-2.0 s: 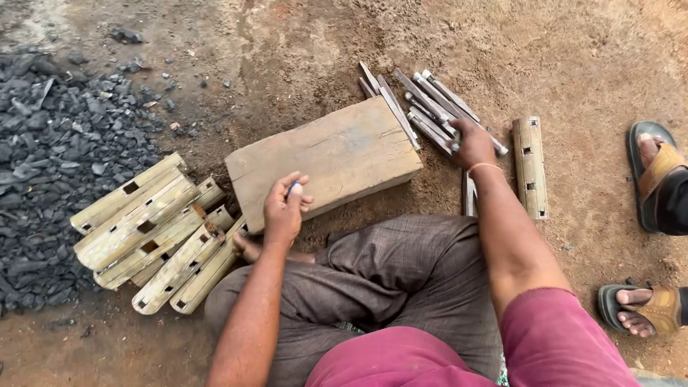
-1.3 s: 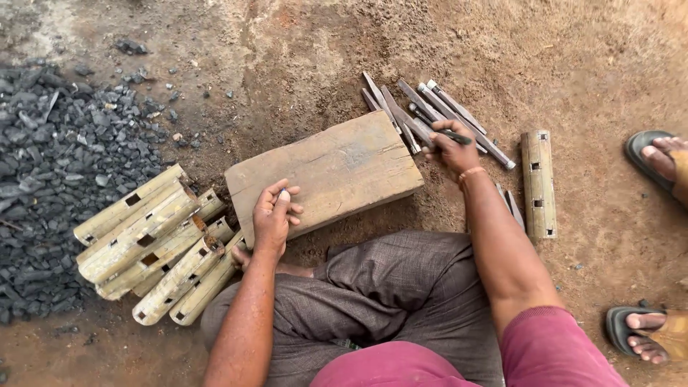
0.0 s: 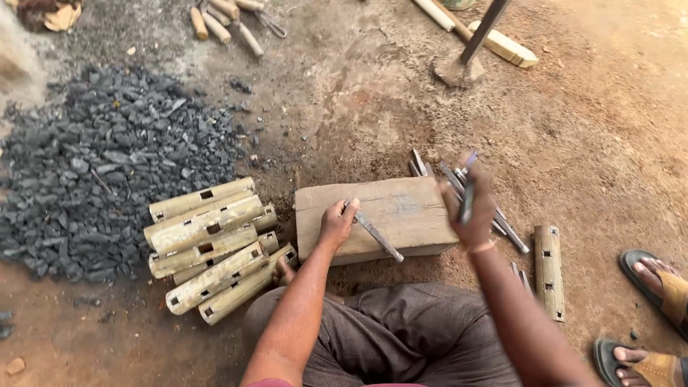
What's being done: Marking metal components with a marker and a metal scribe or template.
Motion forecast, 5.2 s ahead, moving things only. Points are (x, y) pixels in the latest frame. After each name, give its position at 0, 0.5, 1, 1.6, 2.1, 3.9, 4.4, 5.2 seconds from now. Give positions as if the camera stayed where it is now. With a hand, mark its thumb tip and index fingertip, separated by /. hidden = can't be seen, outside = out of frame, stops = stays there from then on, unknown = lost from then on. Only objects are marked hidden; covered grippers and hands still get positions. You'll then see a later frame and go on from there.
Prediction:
black marker with blue tip: (467, 196) outside outside outside (646, 323) hidden (489, 191) (415, 210)
flat tapered metal bar: (374, 231) (371, 225) (374, 228) (373, 232) (370, 233) (367, 236) (376, 237) (378, 204)
left hand: (358, 201)/(358, 212) (353, 194)/(354, 206) (355, 196)/(355, 207) (355, 199)/(356, 209) (351, 202)/(352, 212) (350, 203)/(351, 214) (356, 203)/(354, 212) (364, 188)/(363, 197)
right hand: (444, 181)/(461, 165) (669, 45)/outside outside outside (642, 353)/(613, 302) unknown

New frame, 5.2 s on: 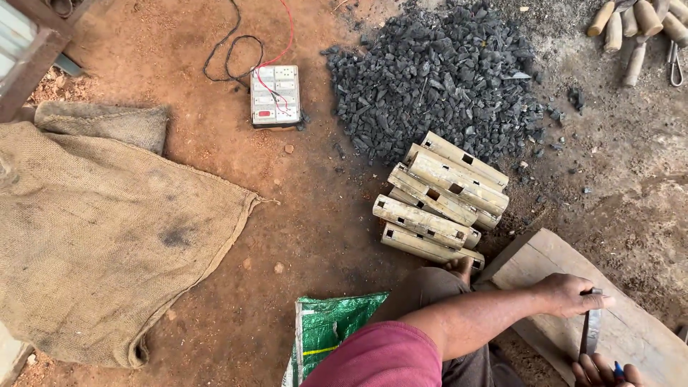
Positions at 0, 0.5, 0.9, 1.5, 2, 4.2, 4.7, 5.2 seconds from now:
black marker with blue tip: (621, 376) outside outside outside outside outside outside outside
flat tapered metal bar: (591, 326) (590, 334) (605, 369) (606, 358) (612, 353) hidden (594, 364) (588, 354)
left hand: (610, 306)/(589, 306) (611, 307)/(593, 307) (628, 323)/(607, 322) (621, 331)/(606, 323) (629, 332)/(612, 332) unknown
right hand: (627, 363)/(594, 356) (639, 378)/(604, 367) outside outside outside outside/(585, 339) outside outside

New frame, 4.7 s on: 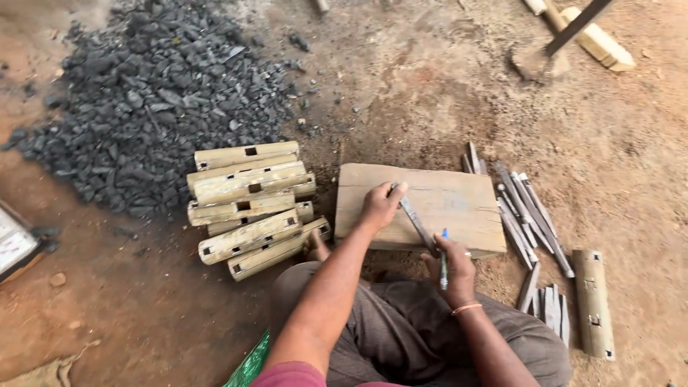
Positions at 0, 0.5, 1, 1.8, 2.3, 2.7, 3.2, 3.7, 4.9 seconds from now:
black marker with blue tip: (444, 261) (443, 253) (439, 238) (434, 229) (438, 231) (461, 230) (459, 242) (605, 330) (588, 337)
flat tapered metal bar: (415, 219) (408, 218) (407, 211) (404, 209) (404, 209) (412, 220) (442, 208) (579, 311) hidden
flat tapered metal bar: (529, 287) (529, 287) (529, 287) (529, 287) (529, 287) (529, 287) (529, 287) (529, 287) (561, 295)
left hand: (405, 187)/(401, 198) (400, 188)/(395, 198) (402, 189)/(396, 201) (401, 188)/(394, 201) (402, 188)/(395, 201) (403, 189)/(397, 201) (398, 185)/(393, 192) (399, 184)/(390, 193) (392, 184)/(385, 190)
right hand: (426, 254)/(438, 235) (431, 244)/(436, 227) (415, 224)/(424, 220) (411, 218)/(419, 215) (414, 221)/(422, 220) (430, 215)/(434, 211) (461, 221)/(457, 212) (592, 311)/(606, 305) (566, 316)/(575, 309)

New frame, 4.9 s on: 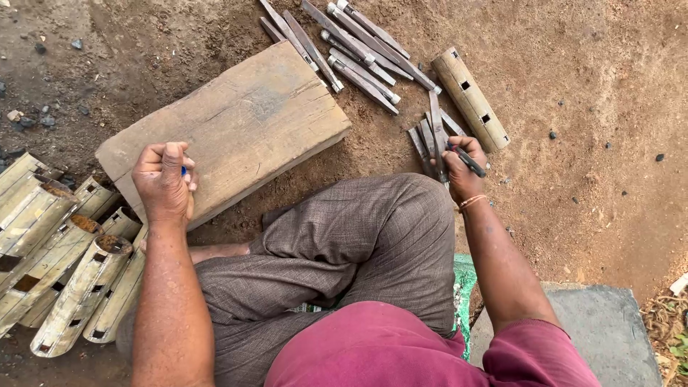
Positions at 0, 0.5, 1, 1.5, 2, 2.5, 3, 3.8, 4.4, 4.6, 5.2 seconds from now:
black marker with blue tip: (469, 161) (441, 149) (411, 136) (379, 122) (426, 98) (380, 96) (371, 103) (364, 171) (381, 140) (394, 125) (335, 136)
flat tapered metal bar: (437, 131) (411, 120) (383, 109) (352, 96) (400, 91) hidden hidden (320, 163) (203, 154) (202, 150) (214, 151)
left hand: (173, 145)/(180, 151) (207, 136)/(211, 130) (225, 137)/(231, 134) (208, 148)/(210, 150) (189, 149)/(206, 155) (161, 148)/(198, 157) (163, 136)/(198, 147) (296, 208)/(287, 178) (211, 168)/(209, 162) (199, 154)/(207, 156) (204, 153)/(216, 155)

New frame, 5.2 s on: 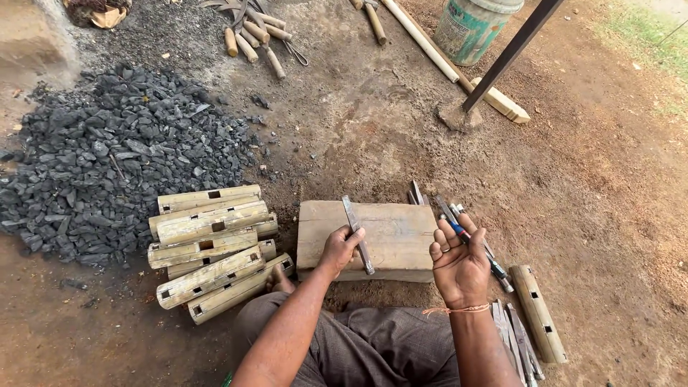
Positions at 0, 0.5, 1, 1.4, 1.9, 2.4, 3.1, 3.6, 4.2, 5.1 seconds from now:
black marker with blue tip: (475, 247) (446, 268) (415, 273) (393, 279) (410, 284) (404, 280) (429, 275) (392, 258) stops
flat tapered metal bar: (358, 235) (370, 226) (366, 232) (366, 238) (370, 250) (369, 246) (369, 247) (361, 236) stops
left hand: (362, 231)/(363, 237) (376, 234)/(371, 227) (374, 234)/(371, 237) (365, 229)/(368, 235) (351, 216)/(357, 224) stops
right hand: (486, 231)/(463, 218) (432, 248)/(424, 239) (395, 263)/(407, 245) (380, 269)/(383, 250) (395, 269)/(401, 254) (390, 263)/(396, 248) (405, 266)/(408, 259) (371, 250)/(379, 245) stops

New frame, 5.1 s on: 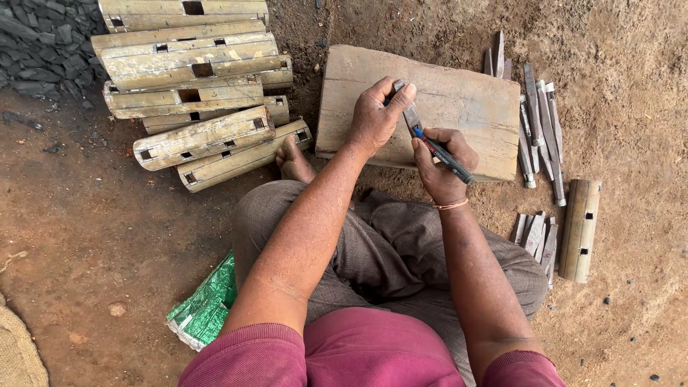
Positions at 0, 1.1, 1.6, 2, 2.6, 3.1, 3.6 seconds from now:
black marker with blue tip: (444, 156) (473, 167) (585, 251) (529, 142) (561, 131) (506, 214) (484, 191)
blue marker cap: hidden hidden hidden hidden (389, 100) (402, 124) hidden
flat tapered metal bar: (411, 116) (460, 123) (559, 253) hidden hidden hidden hidden
flat tapered metal bar: hidden hidden hidden hidden (533, 110) (442, 155) (409, 133)
left hand: (413, 88)/(408, 99) (415, 82)/(411, 84) (420, 83)/(411, 83) (414, 84)/(408, 82) (416, 93)/(411, 90) (418, 88)/(424, 95) (409, 79)/(405, 89)
right hand: (417, 139)/(430, 134) (473, 149)/(473, 133) (576, 234)/(592, 234) (527, 142)/(533, 125) (542, 128)/(549, 118) (476, 193)/(481, 182) (457, 168)/(465, 151)

